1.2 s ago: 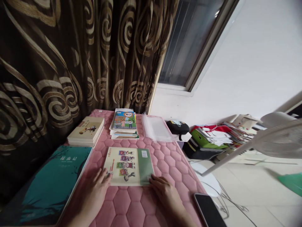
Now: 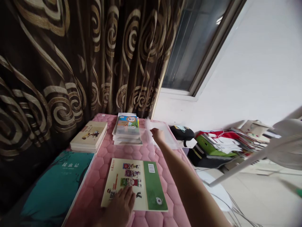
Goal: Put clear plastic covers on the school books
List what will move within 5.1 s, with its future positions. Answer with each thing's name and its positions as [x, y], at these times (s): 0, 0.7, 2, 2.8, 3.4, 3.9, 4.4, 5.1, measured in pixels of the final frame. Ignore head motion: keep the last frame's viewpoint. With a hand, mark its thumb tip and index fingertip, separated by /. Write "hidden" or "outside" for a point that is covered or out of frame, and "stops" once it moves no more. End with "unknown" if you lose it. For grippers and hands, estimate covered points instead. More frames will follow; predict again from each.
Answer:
clear plastic book cover: [135, 136] [132, 148] [132, 153] [132, 153] [134, 152] [135, 139] [134, 151] [133, 149]
left hand: [129, 205]/[135, 193] [126, 200]/[135, 194] [113, 186]/[118, 188] [116, 172]/[113, 172] [116, 150]/[113, 151] [121, 145]/[120, 142] [114, 153]/[117, 151] [118, 159]/[117, 151]
right hand: [151, 130]/[150, 132] [149, 146]/[146, 145] [156, 183]/[154, 187] [154, 172]/[153, 175] [124, 173]/[123, 163] [126, 170]/[120, 161] [123, 176]/[117, 165] [139, 163]/[140, 153]

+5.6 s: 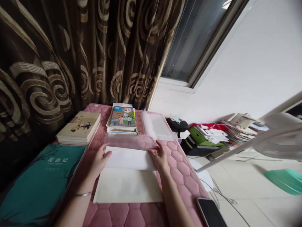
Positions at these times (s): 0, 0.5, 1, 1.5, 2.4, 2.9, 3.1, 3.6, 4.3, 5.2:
right hand: [149, 148]/[155, 140] [149, 150]/[154, 141] [151, 152]/[154, 141] [152, 150]/[156, 141] [156, 151]/[159, 154] [154, 149]/[156, 154] [154, 148]/[156, 155] [152, 149]/[152, 154] [152, 150]/[155, 157] [152, 150]/[152, 153]

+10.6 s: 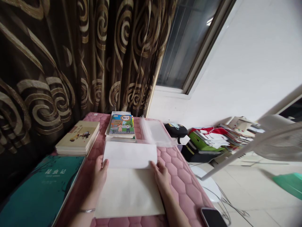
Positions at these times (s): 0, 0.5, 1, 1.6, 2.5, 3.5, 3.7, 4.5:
left hand: [109, 159]/[105, 157] [108, 158]/[105, 157] [108, 159]/[105, 157] [109, 159]/[105, 157] [110, 159]/[106, 156] [110, 159]/[106, 156] [109, 158]/[106, 157] [118, 173]/[117, 164]
right hand: [152, 161]/[151, 165] [152, 161]/[152, 165] [152, 161]/[152, 165] [152, 161]/[151, 165] [153, 161]/[154, 166] [152, 161]/[152, 165] [153, 161]/[152, 165] [151, 157]/[151, 158]

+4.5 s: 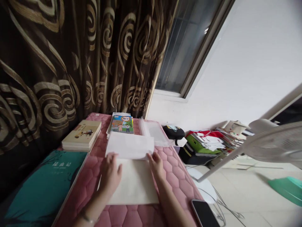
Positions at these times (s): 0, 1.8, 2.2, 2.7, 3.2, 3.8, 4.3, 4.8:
cream and green school book: [129, 166] [124, 186] [125, 186] [125, 187] [124, 184] stops
clear plastic book cover: [130, 144] [125, 162] stops
left hand: [118, 167]/[118, 159] [103, 160]/[104, 153] [117, 165]/[121, 158] [126, 170]/[126, 160] [117, 168]/[118, 159] [129, 163]/[130, 154] [120, 159]/[119, 151] [120, 159]/[119, 150]
right hand: [148, 153]/[148, 155] [145, 161]/[146, 157] [145, 163]/[142, 160] [142, 163]/[141, 157] [131, 169]/[134, 160] [134, 169]/[135, 161] [130, 167]/[134, 159] [129, 156]/[133, 149]

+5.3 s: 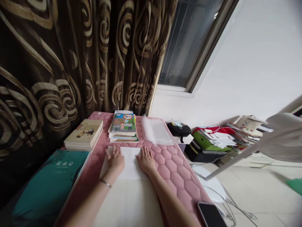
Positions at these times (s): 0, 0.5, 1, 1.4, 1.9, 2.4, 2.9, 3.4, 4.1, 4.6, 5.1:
left hand: [122, 156]/[121, 148] [119, 155]/[119, 147] [117, 156]/[119, 148] [114, 154]/[111, 147] [128, 155]/[128, 148] [109, 167]/[108, 160] [108, 170]/[108, 163] [109, 170]/[108, 163] [109, 170]/[109, 164] [109, 169]/[108, 163] [110, 171]/[109, 165]
right hand: [138, 155]/[142, 148] [138, 155]/[143, 148] [119, 155]/[124, 148] [137, 153]/[142, 147] [137, 154]/[142, 147] [137, 154]/[142, 147] [106, 155]/[113, 152] [108, 149]/[114, 146] [108, 146]/[114, 146] [106, 160]/[111, 156] [109, 148]/[112, 146]

